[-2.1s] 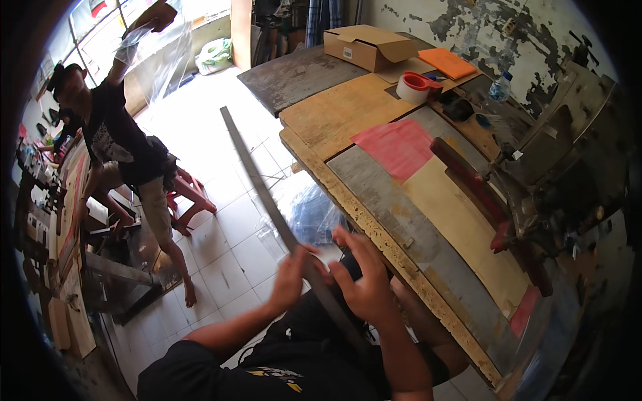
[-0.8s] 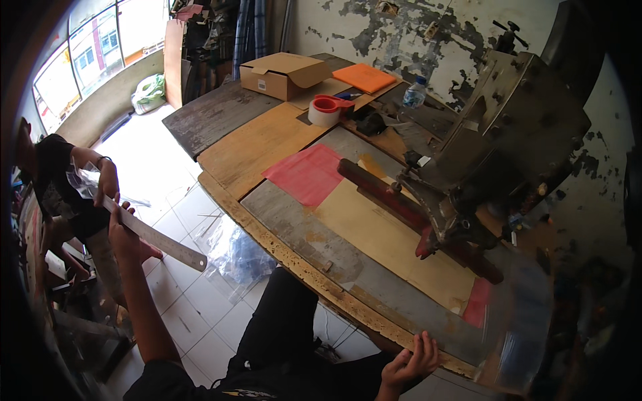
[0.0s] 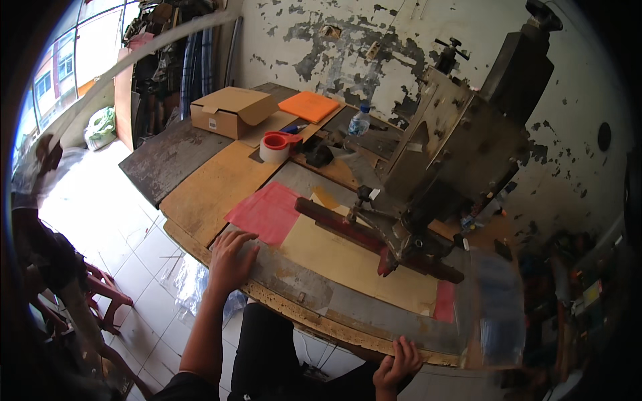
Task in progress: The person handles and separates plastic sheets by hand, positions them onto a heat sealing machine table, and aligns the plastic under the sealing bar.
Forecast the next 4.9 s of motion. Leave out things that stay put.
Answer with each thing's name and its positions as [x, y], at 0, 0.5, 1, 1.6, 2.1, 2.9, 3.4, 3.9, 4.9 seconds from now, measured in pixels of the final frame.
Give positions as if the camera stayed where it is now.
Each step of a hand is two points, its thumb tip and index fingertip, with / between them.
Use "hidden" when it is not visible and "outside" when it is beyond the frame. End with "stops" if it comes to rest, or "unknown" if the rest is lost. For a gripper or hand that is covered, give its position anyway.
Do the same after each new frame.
small dark metal piece: hidden hidden hidden hidden [474, 91] [313, 320] [104, 243] [92, 243] hidden
left hand: [255, 250]/[254, 238] [259, 257]/[257, 249] [261, 258]/[260, 252] [258, 256]/[256, 252] [257, 255]/[256, 251] [313, 330]/[317, 316] [103, 247]/[104, 240] [94, 243]/[94, 245] [146, 261]/[147, 260]
right hand: [389, 358]/[396, 345] [388, 359]/[400, 345] [457, 319]/[463, 308] [471, 88]/[467, 88] [477, 95]/[473, 94] [318, 327]/[320, 320] [410, 295]/[418, 286] [467, 251]/[469, 245] [301, 316]/[305, 298]

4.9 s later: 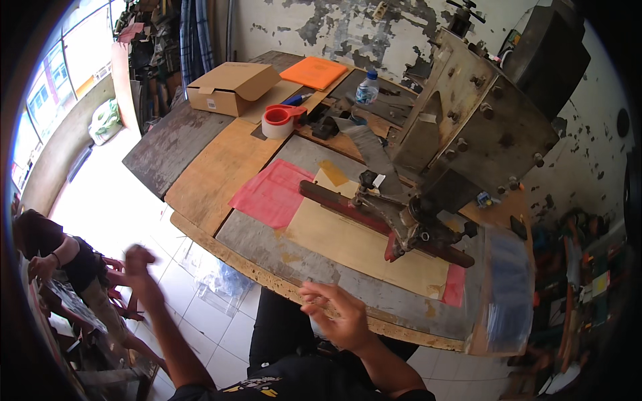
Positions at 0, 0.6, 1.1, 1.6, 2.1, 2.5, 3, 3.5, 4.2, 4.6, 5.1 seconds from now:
small white-wrapped blade: [378, 180] [378, 180] [381, 177] [241, 271] hidden hidden hidden hidden [261, 204] [365, 177] [375, 182]
left hand: [155, 258]/[156, 256] [69, 272]/[70, 267] [74, 271]/[77, 266] [161, 262]/[162, 252] [98, 257]/[100, 251] [77, 265]/[80, 261] [80, 254]/[82, 248] [82, 255]/[84, 249] [256, 211]/[251, 201] [358, 181]/[357, 171] [360, 187]/[365, 175]
right hand: [302, 306]/[305, 289] [371, 221]/[378, 204] [382, 181]/[382, 170] [253, 275]/[246, 264] [321, 306]/[322, 290] [444, 328]/[449, 322] [443, 330]/[445, 324] [441, 331]/[444, 326] [444, 330]/[445, 324] [435, 335]/[435, 325] [431, 334]/[433, 325]

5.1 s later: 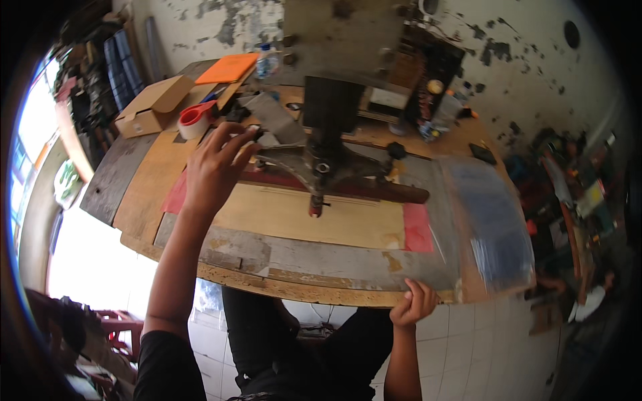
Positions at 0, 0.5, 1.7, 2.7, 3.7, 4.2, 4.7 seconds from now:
clear plastic sheet: hidden [493, 227] [525, 261] [428, 355] [314, 315] [319, 378] [325, 343]
left hand: [256, 147]/[254, 132] [229, 250]/[222, 225] [284, 307]/[261, 276] [317, 312]/[319, 307] [271, 301]/[265, 300] outside/[329, 370] [274, 310]/[263, 311]
right hand: [409, 292]/[409, 280] [477, 261]/[496, 249] [582, 236]/[574, 221] unknown

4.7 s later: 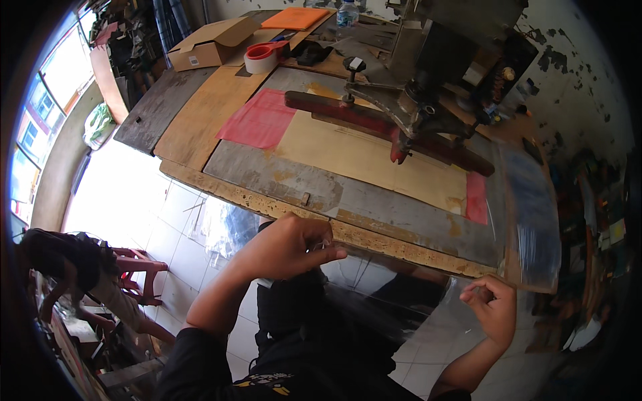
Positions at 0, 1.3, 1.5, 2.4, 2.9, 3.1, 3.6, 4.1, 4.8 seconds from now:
clear plastic sheet: [386, 298] [355, 305] [353, 299] [380, 314] [369, 323] [374, 327] [376, 321] stops
left hand: [338, 255]/[323, 256] [328, 249]/[351, 273] [309, 263]/[323, 282] [377, 315]/[381, 302] [392, 306]/[398, 297] [385, 298]/[387, 287] [388, 290]/[405, 257] [383, 291]/[405, 262] [360, 282]/[396, 264]
right hand: [459, 297]/[471, 293] [376, 329]/[411, 307] [404, 314]/[409, 306] [447, 299]/[441, 298] [388, 316]/[403, 285] [399, 303]/[401, 285] [394, 297]/[401, 279] [400, 293]/[405, 279] [402, 308]/[400, 288]

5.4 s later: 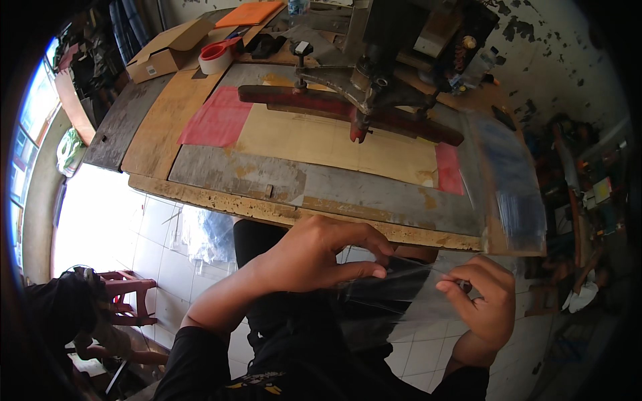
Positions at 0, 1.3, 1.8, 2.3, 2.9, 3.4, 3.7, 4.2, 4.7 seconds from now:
clear plastic sheet: [391, 301] [351, 193] [347, 188] [333, 185] [333, 186] [336, 182] [335, 186] stops
left hand: [380, 275]/[387, 248] [285, 138]/[283, 137] [282, 141]/[295, 131] [245, 142]/[238, 123] [290, 172]/[295, 143] [299, 175]/[300, 146] [300, 176]/[302, 145] [296, 176]/[300, 144] [289, 170]/[292, 148]
right hand: [437, 285]/[451, 277] [432, 166]/[435, 166] [434, 162]/[434, 157] [422, 177]/[430, 158] [424, 175]/[432, 156] [429, 175]/[434, 156] [435, 187]/[443, 166] [436, 185]/[440, 166] [439, 197]/[444, 185]

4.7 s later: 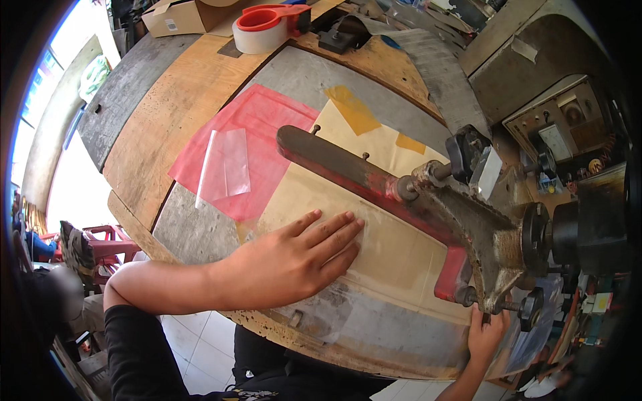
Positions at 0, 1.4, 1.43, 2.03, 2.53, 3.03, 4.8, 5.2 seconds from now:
clear plastic sheet: [373, 284] [375, 283] [375, 282] [374, 284] [372, 285] [372, 285] hidden [393, 296]
left hand: [330, 274]/[345, 244] [332, 268]/[365, 241] [331, 267]/[365, 241] [330, 269]/[358, 240] stops

